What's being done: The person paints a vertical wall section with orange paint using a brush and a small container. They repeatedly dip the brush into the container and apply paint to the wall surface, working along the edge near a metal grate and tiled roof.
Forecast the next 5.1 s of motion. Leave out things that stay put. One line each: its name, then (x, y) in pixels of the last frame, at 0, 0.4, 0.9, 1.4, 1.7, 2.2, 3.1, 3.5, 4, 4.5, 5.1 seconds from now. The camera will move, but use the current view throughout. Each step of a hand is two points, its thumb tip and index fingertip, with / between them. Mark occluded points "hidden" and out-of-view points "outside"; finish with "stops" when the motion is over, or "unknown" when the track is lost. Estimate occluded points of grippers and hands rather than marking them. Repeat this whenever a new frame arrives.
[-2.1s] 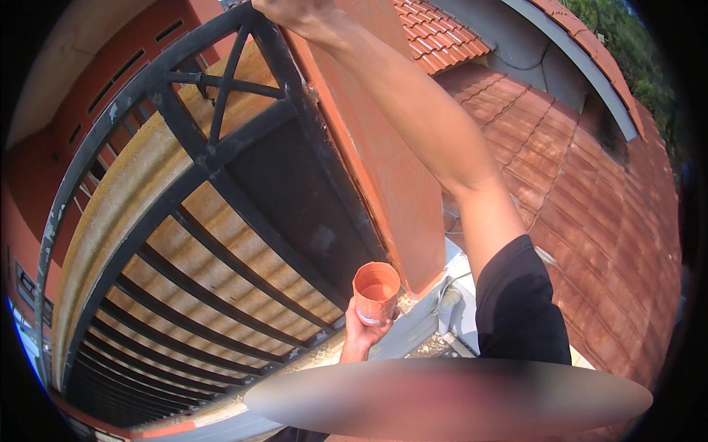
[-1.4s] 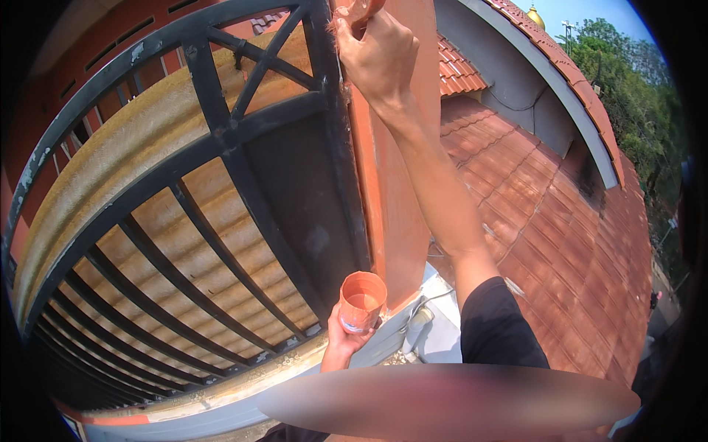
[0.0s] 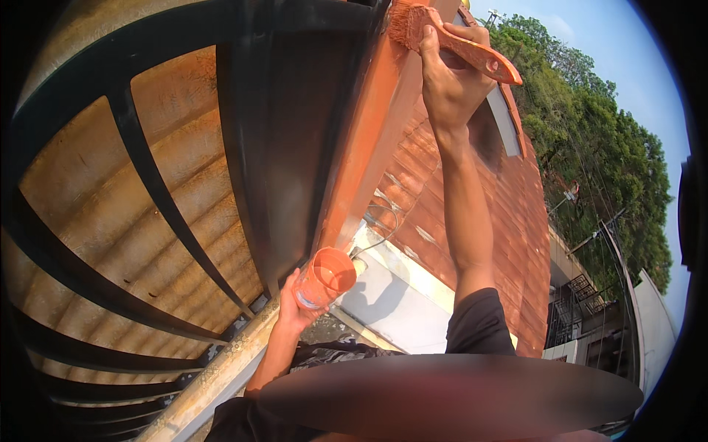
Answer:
small orange paint container: (325, 277) (332, 279) (320, 282) (322, 281) (326, 286) (349, 277) (322, 289) (292, 302) (276, 314) (277, 312) (288, 319)
orange paintbrush: (448, 39) (480, 28) (385, 166) (477, 131) (403, 172) (503, 136) (413, 199) (336, 224) (304, 251) (350, 225) (328, 259)
left hand: (293, 269)/(319, 269) (299, 269)/(325, 270) (288, 272)/(314, 274) (293, 272)/(316, 273) (297, 278)/(320, 279) (326, 276)/(346, 271) (302, 293)/(320, 283) (268, 300)/(288, 296) (250, 310)/(272, 307) (254, 308)/(275, 304) (265, 313)/(285, 307)
right hand: (425, 31)/(441, 31) (445, 8)/(457, 9) (372, 157)/(380, 156) (443, 95)/(455, 92) (398, 171)/(400, 171) (448, 127)/(459, 119) (398, 193)/(397, 192) (337, 224)/(332, 226) (308, 252)/(301, 248) (332, 205)/(342, 207) (322, 258)/(326, 256)

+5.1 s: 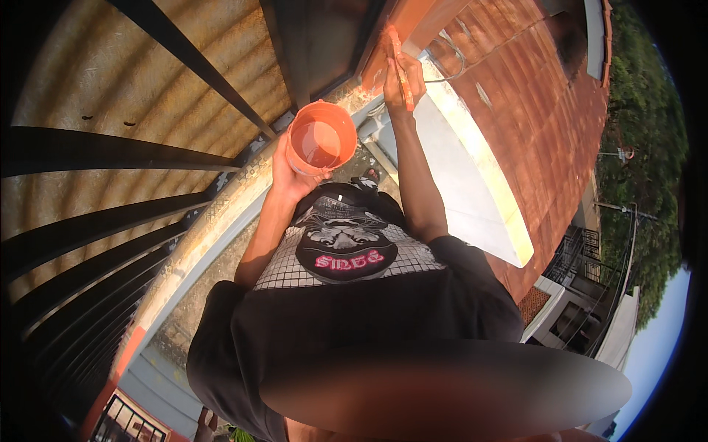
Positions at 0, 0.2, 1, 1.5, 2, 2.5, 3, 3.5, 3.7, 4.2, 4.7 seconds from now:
small orange paint container: (321, 138) (322, 135) (309, 133) (325, 129) (370, 101) (442, 90) (495, 83) (503, 77) (502, 82) (502, 94) (508, 110)
orange paintbrush: (398, 64) (393, 71) (367, 85) (387, 76) (481, 72) (524, 73) (541, 33) (556, 37) (563, 39) (566, 40) (548, 58)
left hand: (288, 126)/(319, 121) (289, 123)/(319, 118) (279, 124)/(307, 114) (298, 111)/(332, 104) (365, 87)/(394, 94) (443, 83)/(460, 88) (493, 74)/(504, 78) (500, 69)/(509, 73) (499, 74)/(508, 78) (500, 86)/(508, 87) (504, 103)/(516, 104)
right hand: (390, 61)/(398, 58) (389, 73)/(393, 72) (371, 90)/(364, 80) (390, 82)/(383, 69) (473, 66)/(478, 64) (528, 73)/(525, 72) (546, 34)/(543, 34) (554, 30)/(557, 33) (563, 36)/(563, 35) (564, 33)/(567, 35) (549, 53)/(548, 54)

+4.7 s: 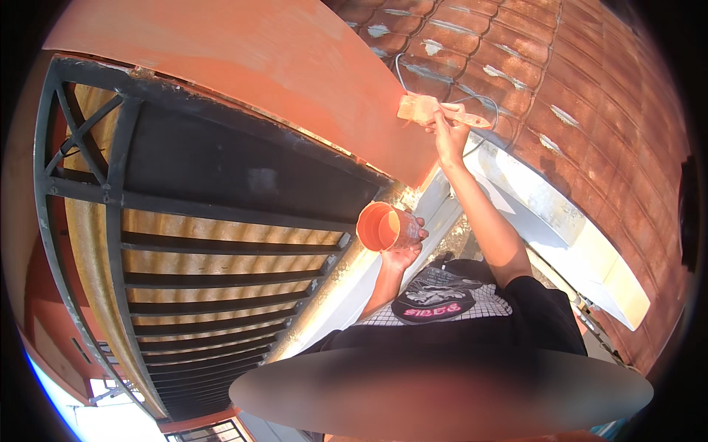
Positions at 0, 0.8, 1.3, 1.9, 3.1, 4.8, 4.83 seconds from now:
small orange paint container: (386, 227) (383, 228) (370, 235) (346, 258) (399, 309) (415, 313) (414, 313)
orange paintbrush: (439, 112) (440, 129) (449, 185) (400, 260) (393, 347) (404, 347) (403, 346)
left hand: (379, 222)/(407, 209) (381, 221)/(402, 211) (364, 229)/(388, 223) (332, 245)/(354, 251) (382, 298)/(404, 299) (403, 301)/(425, 310) (401, 301)/(424, 309)
right hand: (434, 105)/(439, 105) (433, 124)/(438, 122) (443, 180)/(448, 179) (400, 261)/(408, 256) (388, 345)/(391, 343) (411, 348)/(399, 345) (410, 346)/(399, 344)

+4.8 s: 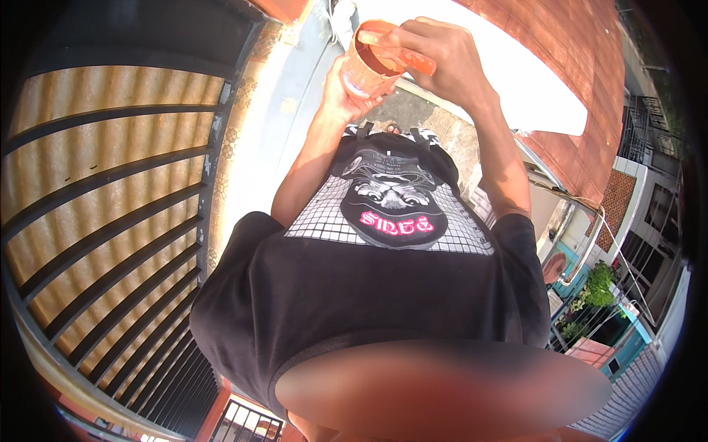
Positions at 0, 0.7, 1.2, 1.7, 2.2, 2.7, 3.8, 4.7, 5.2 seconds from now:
small orange paint container: (370, 63) (317, 33) (320, 40) (349, 50) (346, 57) (329, 68) (325, 74) stops
orange paintbrush: (395, 51) outside (348, 1) outside (390, 3) (306, 33) (290, 47) (281, 42) (278, 43)
left hand: (344, 48)/(383, 52) (278, 31)/(311, 21) (296, 39)/(318, 34) (330, 51)/(344, 46) (330, 60)/(345, 54) (314, 72)/(329, 66) (309, 78)/(322, 71) stops
right hand: (405, 51)/(386, 41) outside outside (399, 5)/outside (398, 7)/(400, 2) (306, 32)/(305, 29) (299, 48)/(290, 50) (283, 43)/(279, 43) (276, 44)/(273, 44)

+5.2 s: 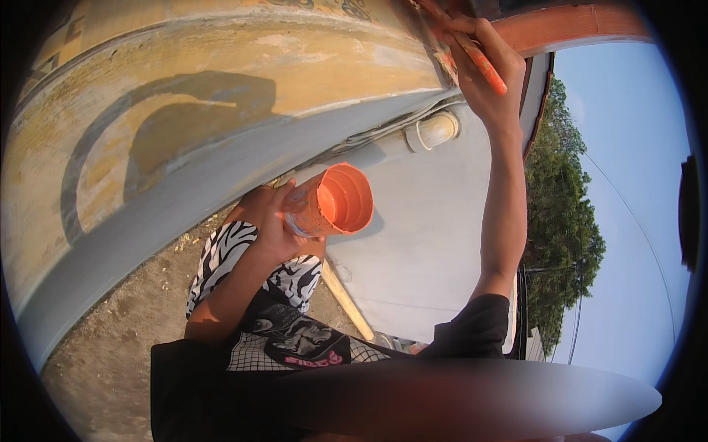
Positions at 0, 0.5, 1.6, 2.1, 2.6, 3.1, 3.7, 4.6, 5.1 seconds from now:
orange paintbrush: (461, 42) (467, 40) (454, 66) (490, 82) (463, 74) (466, 72) (486, 76) (489, 77) (453, 57)
left hand: (288, 180)/(319, 182) (290, 180)/(321, 180) (289, 186)/(320, 185) (290, 185)/(319, 186) (293, 188)/(321, 191) (286, 187)/(316, 188) (287, 189)/(313, 192) (294, 194)/(323, 198) (287, 192)/(317, 196)
right hand: (449, 37)/(451, 28) (449, 27)/(450, 21) (447, 56)/(439, 44) (491, 101)/(480, 77) (465, 75)/(446, 52) (471, 92)/(460, 71) (490, 104)/(482, 86) (500, 113)/(484, 89) (443, 52)/(436, 37)

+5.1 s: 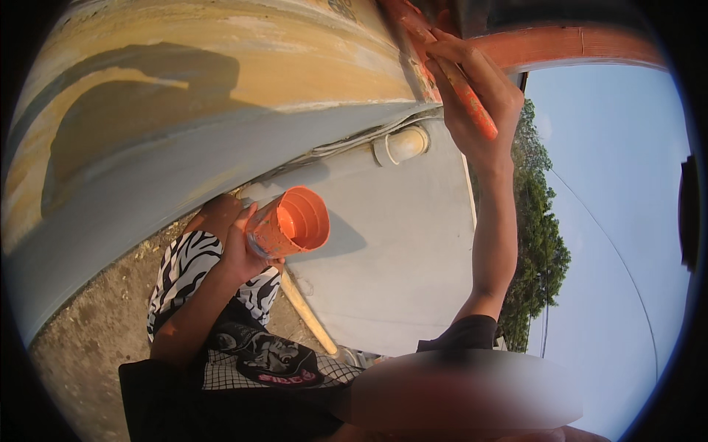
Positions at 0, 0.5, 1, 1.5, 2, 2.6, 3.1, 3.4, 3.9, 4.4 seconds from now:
small orange paint container: (289, 223) (283, 216) (284, 217) (288, 223) (285, 221) (283, 215) (274, 218) (280, 221) (279, 224) (275, 211)
orange paintbrush: (446, 69) (427, 31) (480, 108) (479, 65) (486, 109) (516, 142) (496, 130) (509, 148) hidden hidden
left hand: (251, 202)/(282, 207) (244, 197)/(273, 200) (245, 197)/(274, 200) (250, 203)/(280, 207) (251, 203)/(280, 210) (255, 195)/(291, 208) (251, 203)/(282, 212) (260, 208)/(292, 216) (262, 212)/(294, 220) (256, 202)/(287, 211)
right hand: (435, 63)/(432, 47) (427, 38)/(417, 12) (478, 112)/(479, 101) (460, 58)/(463, 46) (479, 111)/(481, 99) (519, 148)/(522, 139) (495, 136)/(495, 125) (517, 134)/(516, 123) (528, 145)/(530, 135) (521, 138)/(524, 130)

